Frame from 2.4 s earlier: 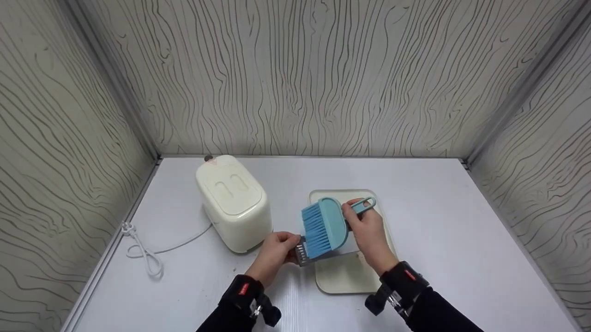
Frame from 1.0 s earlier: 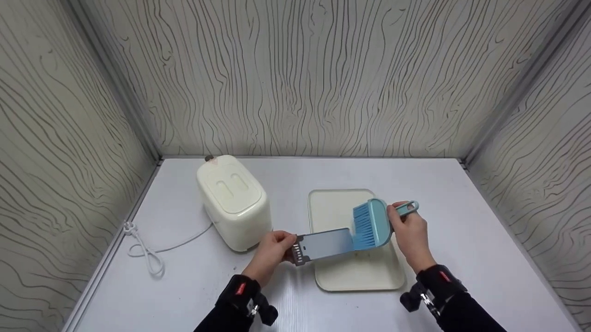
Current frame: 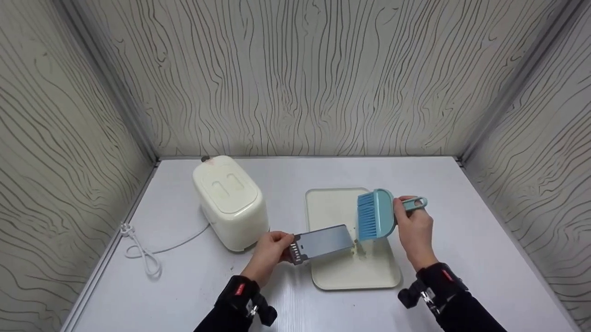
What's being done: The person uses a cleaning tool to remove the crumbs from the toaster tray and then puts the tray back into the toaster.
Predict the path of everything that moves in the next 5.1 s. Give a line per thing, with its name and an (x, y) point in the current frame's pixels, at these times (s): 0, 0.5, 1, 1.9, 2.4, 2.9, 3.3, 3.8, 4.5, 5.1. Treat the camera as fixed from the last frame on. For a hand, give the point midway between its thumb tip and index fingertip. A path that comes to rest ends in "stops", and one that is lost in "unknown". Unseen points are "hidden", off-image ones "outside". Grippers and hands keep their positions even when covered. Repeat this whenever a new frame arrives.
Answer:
blue hand brush: (383, 214) (367, 206) (339, 219) (340, 231) (357, 228) (371, 226) (377, 226) (379, 224) (374, 218) (362, 214)
metal toaster crumb tray: (321, 243) (322, 243) (308, 244) (308, 245) (318, 242) (320, 242) (321, 242) stops
right hand: (401, 208) (388, 201) (360, 211) (358, 221) (374, 219) (389, 218) (394, 219) (397, 217) (397, 216) (386, 216)

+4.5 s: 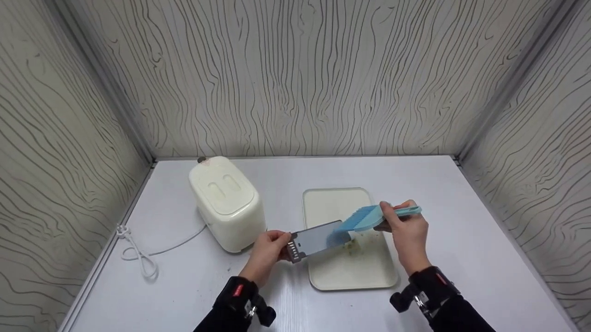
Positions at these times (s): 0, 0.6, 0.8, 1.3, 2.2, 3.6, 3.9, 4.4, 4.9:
blue hand brush: (371, 218) (359, 214) (359, 217) (360, 225) (370, 235) (407, 220) (426, 226) (434, 234) (435, 234)
right hand: (394, 216) (383, 216) (382, 218) (385, 225) (395, 233) (433, 222) (452, 226) (458, 234) (466, 240)

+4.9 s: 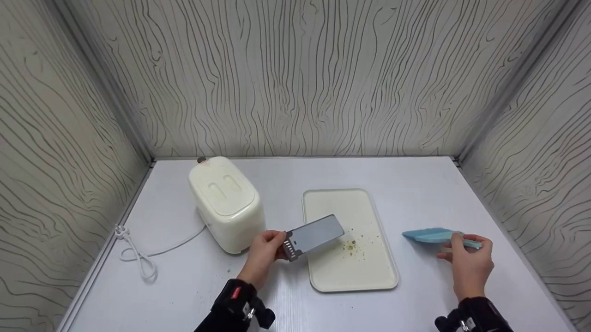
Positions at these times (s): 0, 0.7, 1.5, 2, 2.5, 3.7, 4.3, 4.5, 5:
blue hand brush: (436, 236) (428, 234) (423, 234) stops
metal toaster crumb tray: (314, 236) (314, 237) (312, 238) (313, 235) (312, 228) (320, 221) (321, 218) (321, 218) (317, 221)
left hand: (294, 243) (295, 244) (293, 244) (294, 244) (296, 243) (316, 246) (322, 249) (324, 251) (333, 264)
right hand: (466, 242) (454, 262) (440, 268) (434, 252) (389, 241) (335, 259) (337, 258) (338, 257) (346, 251)

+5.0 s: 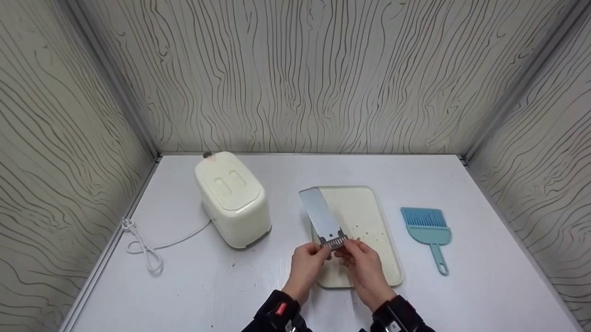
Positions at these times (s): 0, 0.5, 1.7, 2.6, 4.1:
metal toaster crumb tray: (322, 218) (320, 221) (322, 225) (304, 244) (277, 264)
left hand: (337, 260) (340, 264) (264, 206) (219, 190) (218, 192)
right hand: (351, 248) (352, 248) (353, 249) (336, 266) (309, 284)

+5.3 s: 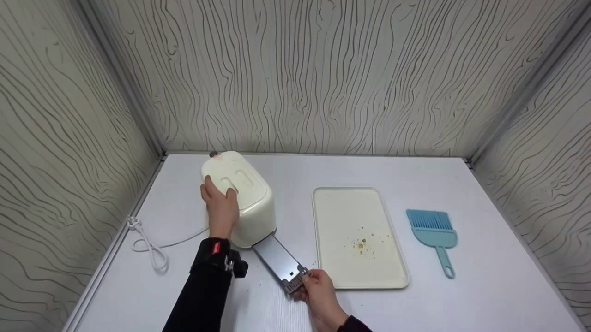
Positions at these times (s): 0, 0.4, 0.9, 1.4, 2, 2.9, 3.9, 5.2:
metal toaster crumb tray: (281, 262) (278, 259) (276, 256) (276, 254) (273, 251) (268, 248) (265, 245) (265, 243)
right hand: (311, 281) (306, 277) (301, 271) (300, 268) (295, 265) (285, 256) (279, 250) (278, 249)

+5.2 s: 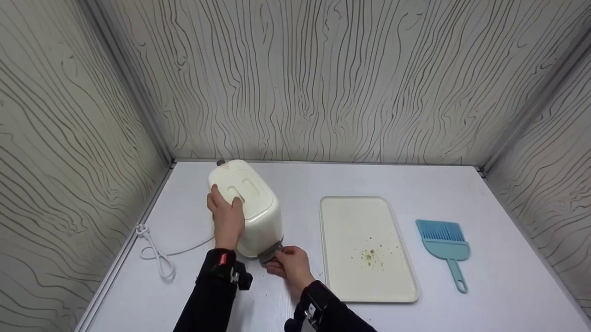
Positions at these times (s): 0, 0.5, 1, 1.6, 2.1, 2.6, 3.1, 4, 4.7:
right hand: (285, 259) (290, 258) (288, 258) (294, 245) (287, 250) stops

